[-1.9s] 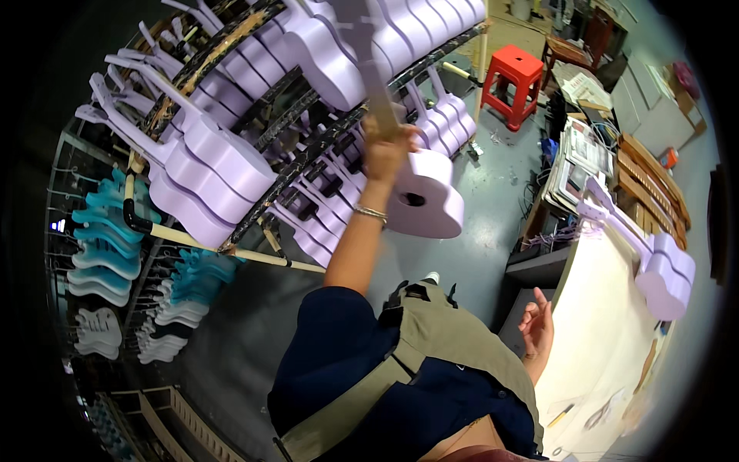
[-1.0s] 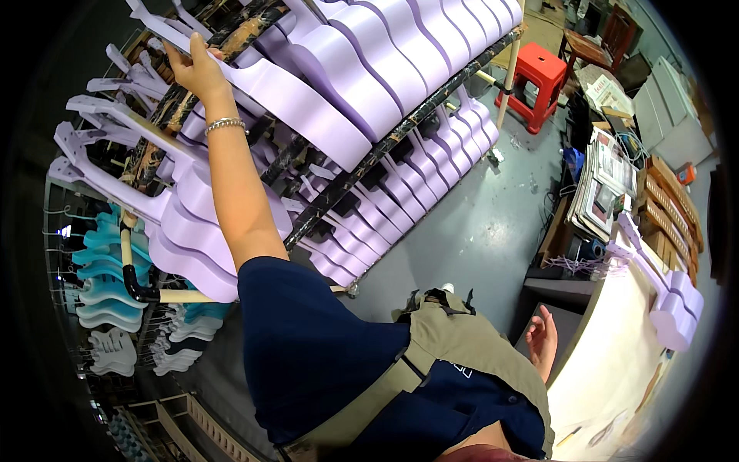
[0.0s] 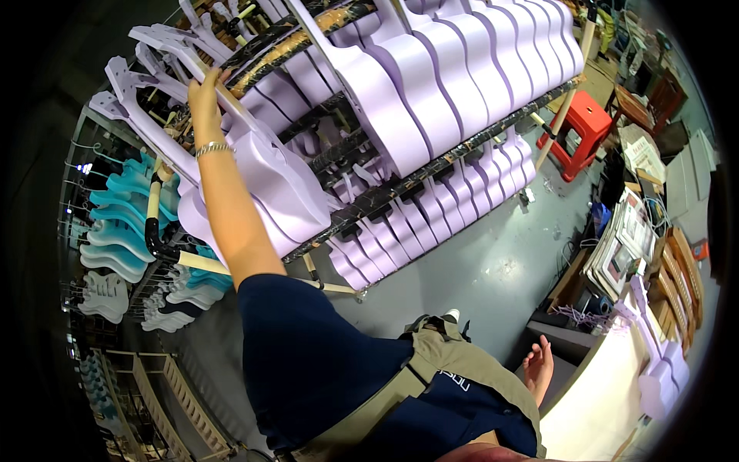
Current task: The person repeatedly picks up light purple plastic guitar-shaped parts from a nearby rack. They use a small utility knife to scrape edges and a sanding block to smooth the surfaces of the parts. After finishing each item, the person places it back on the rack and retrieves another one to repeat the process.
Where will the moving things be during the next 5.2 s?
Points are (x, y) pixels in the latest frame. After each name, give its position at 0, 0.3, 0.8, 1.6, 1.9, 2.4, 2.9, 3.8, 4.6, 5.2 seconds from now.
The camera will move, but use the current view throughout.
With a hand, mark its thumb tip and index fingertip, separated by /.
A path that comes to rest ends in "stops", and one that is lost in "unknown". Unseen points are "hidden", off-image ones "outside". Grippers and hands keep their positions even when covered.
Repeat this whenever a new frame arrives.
light purple ukulele: (266, 162) (264, 171) (538, 343) (570, 424) (579, 425) (579, 426) (575, 385) (573, 432) stops
left hand: (221, 68)/(212, 70) (215, 98)/(213, 97) (563, 343)/(567, 334) (626, 417)/(630, 407) (633, 412)/(634, 407) (640, 403)/(637, 400) (626, 342)/(617, 354) (541, 445)/(545, 444) outside (539, 458)/(546, 454)
right hand: (551, 345)/(543, 337) (543, 357)/(536, 349) (544, 436)/(543, 412) outside outside outside outside outside outside outside

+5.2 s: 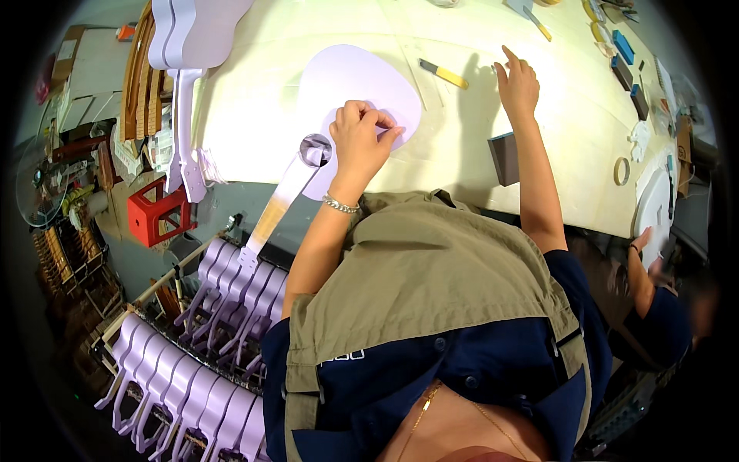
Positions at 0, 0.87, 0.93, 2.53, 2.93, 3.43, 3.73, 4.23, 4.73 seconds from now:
light purple ukulele: (315, 150) (305, 151) (300, 153) (318, 169) (312, 161) (284, 149) (303, 168) (267, 203) (297, 223)
small roll of tape: (498, 69) (476, 58) stops
left hand: (397, 131)/(385, 122) (238, 210)/(242, 190) (227, 219)/(225, 195) (266, 231)/(201, 191) (221, 241)/(196, 187) (184, 250)/(179, 195) (204, 264)/(208, 205) (195, 249)/(200, 223) (253, 214)/(266, 198)
right hand: (497, 64)/(505, 47) (397, 67)/(396, 68) (407, 70)/(403, 73) (487, 120)/(457, 115) (478, 115)/(452, 115) (433, 149)/(438, 115) (420, 141)/(425, 110) (415, 161)/(418, 105) (363, 265)/(334, 152)

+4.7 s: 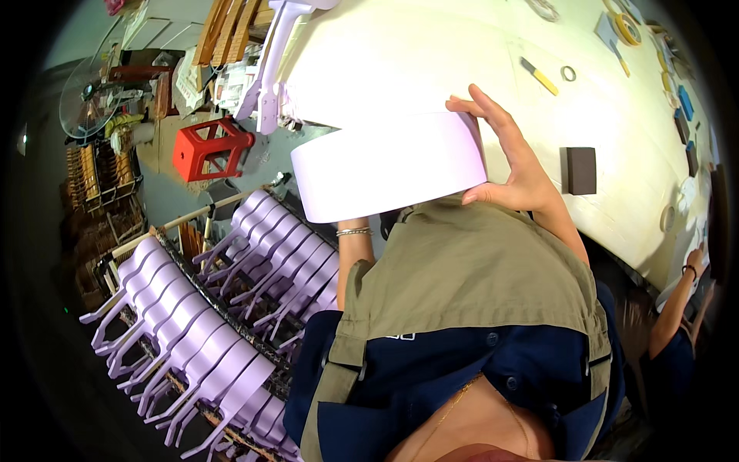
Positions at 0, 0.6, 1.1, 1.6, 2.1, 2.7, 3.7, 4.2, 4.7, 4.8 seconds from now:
light purple ukulele: (387, 165) (377, 138) (381, 154) (438, 108) (474, 92) (559, 101) (547, 107) (555, 116) (493, 93) (492, 94)
left hand: (324, 158)/(341, 148) (283, 163)/(290, 146) (279, 153)/(265, 135) (392, 99)/(339, 42) (448, 53)/(422, 12) (632, 92)/(598, 52) (620, 89)/(595, 52) (619, 93)/(596, 61) (365, 3)/(457, 3) (351, 10)/(446, 3)
right hand: (464, 211)/(470, 90) (483, 160)/(490, 87) (476, 150)/(503, 90) (481, 144)/(511, 78) (483, 137)/(523, 79) (516, 140)/(536, 112) (507, 151)/(544, 115) (512, 161)/(560, 125) (540, 182)/(550, 167) (544, 182)/(550, 165)

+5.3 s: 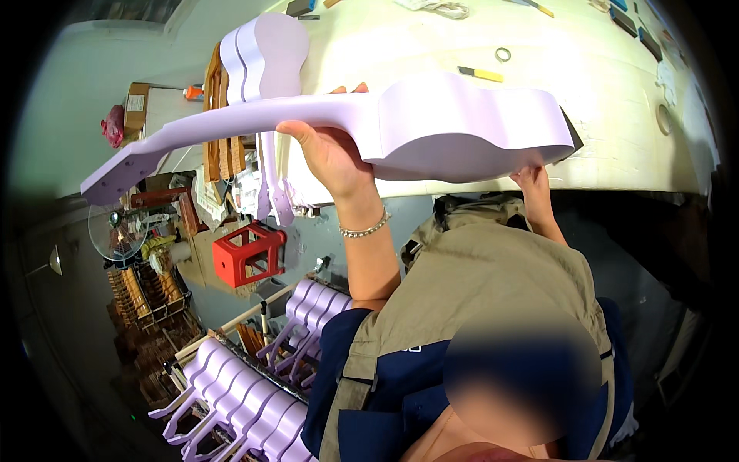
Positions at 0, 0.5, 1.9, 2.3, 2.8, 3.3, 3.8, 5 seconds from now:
light purple ukulele: (416, 127) (427, 123) (444, 111) (427, 102) (414, 109) (414, 111) (423, 103) (414, 104)
small roll of tape: (502, 53) (502, 53) (502, 53) (502, 53) (503, 55) (478, 37) (429, 25) (425, 11)
left hand: (271, 133)/(314, 89) (319, 82)/(338, 75) (410, 78)/(312, 37) (382, 55)/(310, 26) (364, 58)/(354, 30) (359, 51)/(349, 27) (400, 48)/(385, 25) (382, 58)/(374, 61)
right hand: (523, 164)/(522, 149) (513, 186)/(525, 172) (516, 190)/(527, 175) (509, 184)/(514, 171) (513, 57)/(505, 54) (480, 35)/(482, 38) (443, 42)/(440, 41) (420, 38)/(412, 15)

